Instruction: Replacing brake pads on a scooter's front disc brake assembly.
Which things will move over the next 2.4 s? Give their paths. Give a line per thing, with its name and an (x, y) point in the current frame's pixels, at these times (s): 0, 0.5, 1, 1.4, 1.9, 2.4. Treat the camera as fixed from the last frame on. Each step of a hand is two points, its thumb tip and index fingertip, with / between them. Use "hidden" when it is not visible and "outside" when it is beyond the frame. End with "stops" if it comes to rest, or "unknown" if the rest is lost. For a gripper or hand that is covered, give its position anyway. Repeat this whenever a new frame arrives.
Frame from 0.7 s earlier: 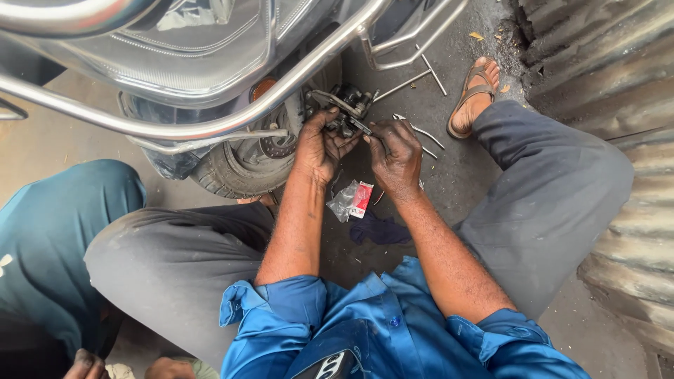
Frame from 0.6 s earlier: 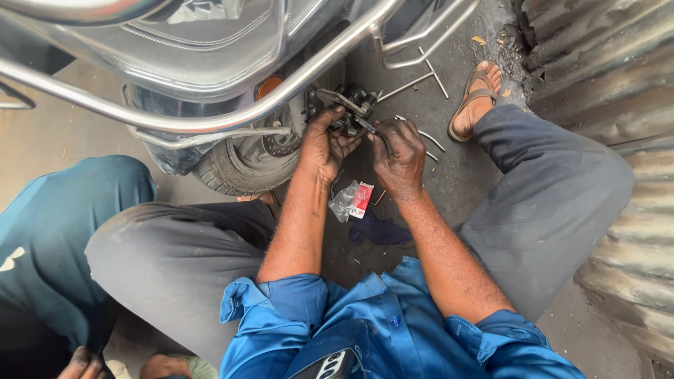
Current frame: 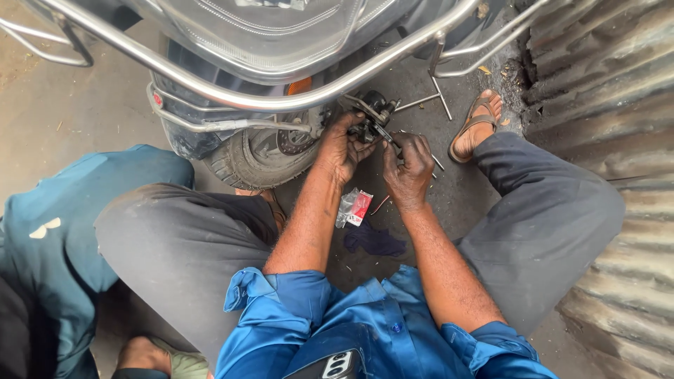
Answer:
right hand: (389, 142)/(393, 137) (385, 141)/(389, 139) (384, 135)/(388, 135) (383, 140)/(390, 142) (373, 147)/(397, 121) (371, 152)/(388, 114)

